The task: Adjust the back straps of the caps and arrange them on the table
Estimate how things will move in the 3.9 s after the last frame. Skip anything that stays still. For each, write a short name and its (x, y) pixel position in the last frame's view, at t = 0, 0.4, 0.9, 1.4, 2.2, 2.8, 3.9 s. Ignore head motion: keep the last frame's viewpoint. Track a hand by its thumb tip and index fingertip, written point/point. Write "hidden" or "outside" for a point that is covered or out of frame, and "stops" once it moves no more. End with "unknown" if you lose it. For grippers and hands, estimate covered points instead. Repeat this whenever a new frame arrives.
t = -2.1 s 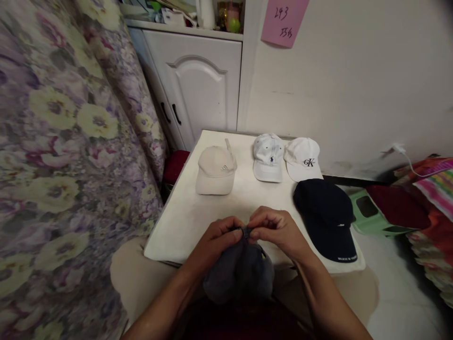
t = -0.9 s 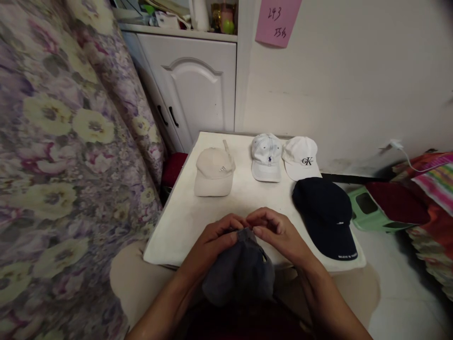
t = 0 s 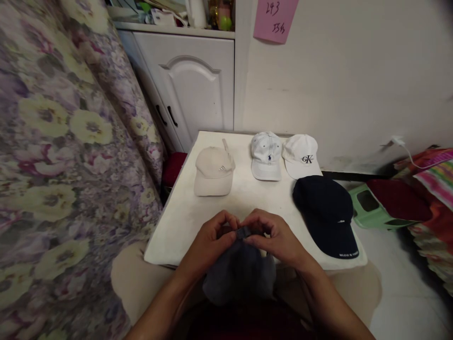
gray cap with Always lettering: (239, 271) (239, 271) (239, 271) (238, 271) (237, 275) (237, 277) (249, 308)
left hand: (242, 233)/(234, 232) (242, 234)/(236, 233) (240, 234)/(232, 236) (239, 241)/(230, 240) unknown
right hand: (245, 241)/(243, 228) (245, 241)/(242, 229) (244, 241)/(243, 229) (244, 245)/(243, 233) (244, 245)/(240, 235) (247, 239)/(248, 233) (251, 271)/(256, 274)

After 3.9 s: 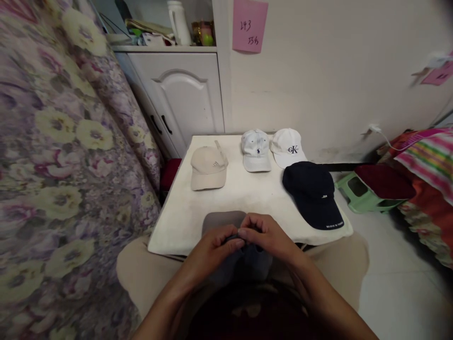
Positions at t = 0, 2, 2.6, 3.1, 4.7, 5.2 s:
gray cap with Always lettering: (239, 261) (248, 250) (252, 235) (255, 238) (244, 245) (242, 243)

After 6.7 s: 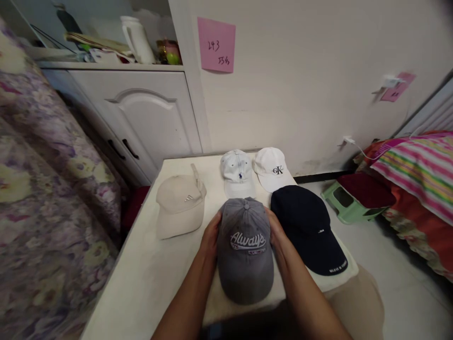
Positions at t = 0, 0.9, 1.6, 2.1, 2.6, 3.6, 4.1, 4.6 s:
left hand: (225, 212)/(232, 208) (230, 212)/(231, 200) (220, 219)/(226, 214) (226, 230)/(224, 220) (226, 219)/(225, 210) (220, 229)/(220, 221) unknown
right hand: (256, 211)/(256, 207) (257, 209)/(257, 197) (257, 209)/(255, 204) (270, 229)/(265, 222) (276, 235)/(270, 227) (276, 234)/(271, 227) (276, 237)/(272, 230) (273, 224)/(265, 221)

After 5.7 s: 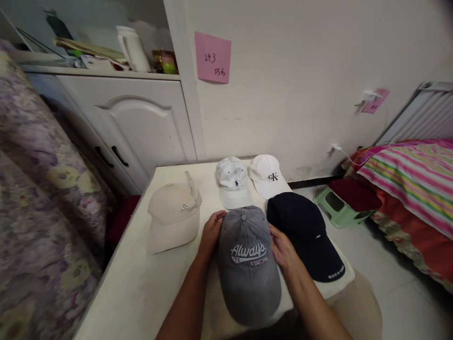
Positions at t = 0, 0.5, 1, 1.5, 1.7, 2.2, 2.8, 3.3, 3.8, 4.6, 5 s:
left hand: (225, 219)/(226, 213) (220, 219)/(223, 215) (225, 237)/(231, 236) (218, 220)/(222, 216) (222, 229)/(222, 221) (218, 220)/(228, 218) (221, 243)/(222, 235) (223, 243)/(221, 235) (227, 258)/(225, 243) (235, 278)/(227, 256) (238, 289)/(227, 262)
right hand: (264, 226)/(261, 225) (259, 220)/(254, 222) (259, 222)/(253, 224) (261, 223)/(256, 223) (261, 222)/(257, 225) (265, 225)/(260, 228) (272, 248)/(270, 238) (277, 251)/(274, 243) (281, 259)/(277, 252) (283, 260)/(279, 253) (285, 259)/(280, 253)

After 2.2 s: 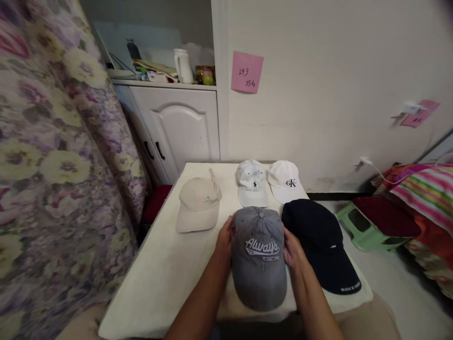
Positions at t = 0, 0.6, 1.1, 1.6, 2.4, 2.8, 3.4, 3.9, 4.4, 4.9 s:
left hand: (236, 212)/(245, 212) (238, 232)/(239, 225) (239, 233)/(238, 226) (241, 246)/(240, 234) (247, 265)/(241, 245) (249, 274)/(241, 250) (274, 317)/(252, 256) (264, 311)/(256, 258) (267, 318)/(256, 262) (256, 320)/(245, 267)
right hand: (279, 224)/(274, 227) (284, 247)/(283, 238) (288, 250)/(287, 243) (292, 258)/(288, 252) (294, 259)/(291, 253) stops

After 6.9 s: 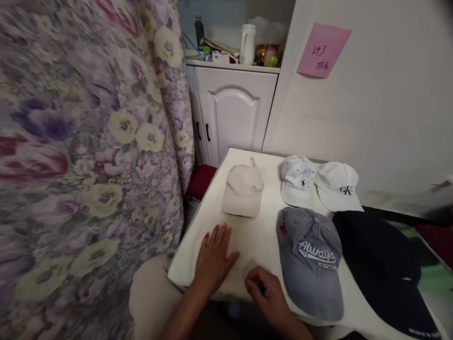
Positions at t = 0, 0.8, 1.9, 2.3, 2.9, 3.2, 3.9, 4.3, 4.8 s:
beige baseball cap: (243, 190) (243, 190) (243, 190) (241, 190) (240, 233) (236, 246) (229, 269) (240, 278) (256, 293)
left hand: (233, 251)/(231, 230) (230, 243)/(228, 224) (233, 214)/(233, 212) (237, 210)/(235, 204) (227, 270)/(226, 253) (212, 252)/(217, 244) (198, 245)/(205, 238) (202, 245)/(212, 239) (210, 264)/(212, 259)
right hand: (249, 281)/(249, 289) (248, 278)/(248, 287) (247, 279)/(245, 284) (246, 273)/(246, 278) (263, 243)/(254, 239) (264, 262)/(254, 254) (278, 271)/(266, 261) (293, 253)/(281, 242) (318, 271)/(304, 258)

